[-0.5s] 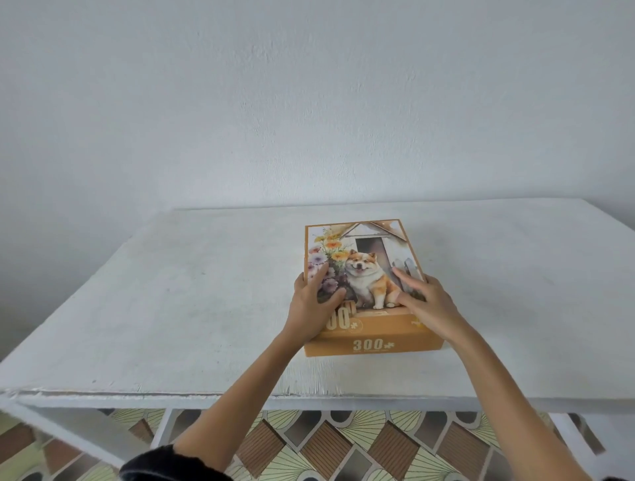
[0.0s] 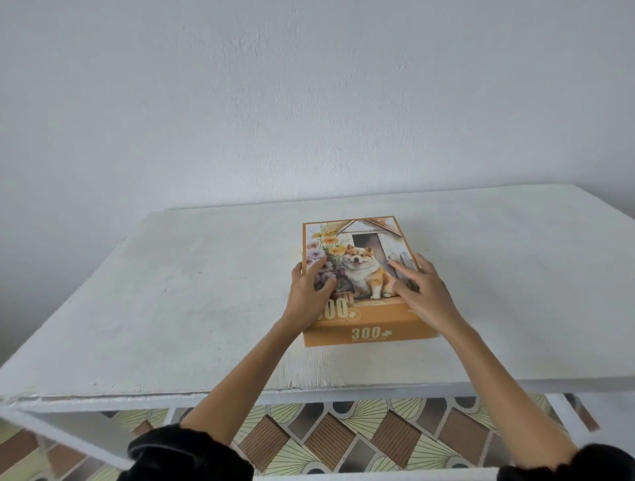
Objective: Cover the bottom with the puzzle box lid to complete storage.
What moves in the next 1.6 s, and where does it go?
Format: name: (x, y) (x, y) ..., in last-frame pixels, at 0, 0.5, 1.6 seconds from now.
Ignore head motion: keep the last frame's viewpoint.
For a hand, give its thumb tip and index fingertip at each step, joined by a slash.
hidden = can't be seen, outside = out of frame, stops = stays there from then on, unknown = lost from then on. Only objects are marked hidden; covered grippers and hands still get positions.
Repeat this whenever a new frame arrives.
orange puzzle box with dog picture: (362, 275) (351, 235) (341, 209)
left hand: (333, 273)/(324, 253) (328, 232)/(321, 219) (312, 200)/(310, 196)
right hand: (392, 277)/(390, 256) (374, 233)/(374, 219) (368, 209)/(365, 198)

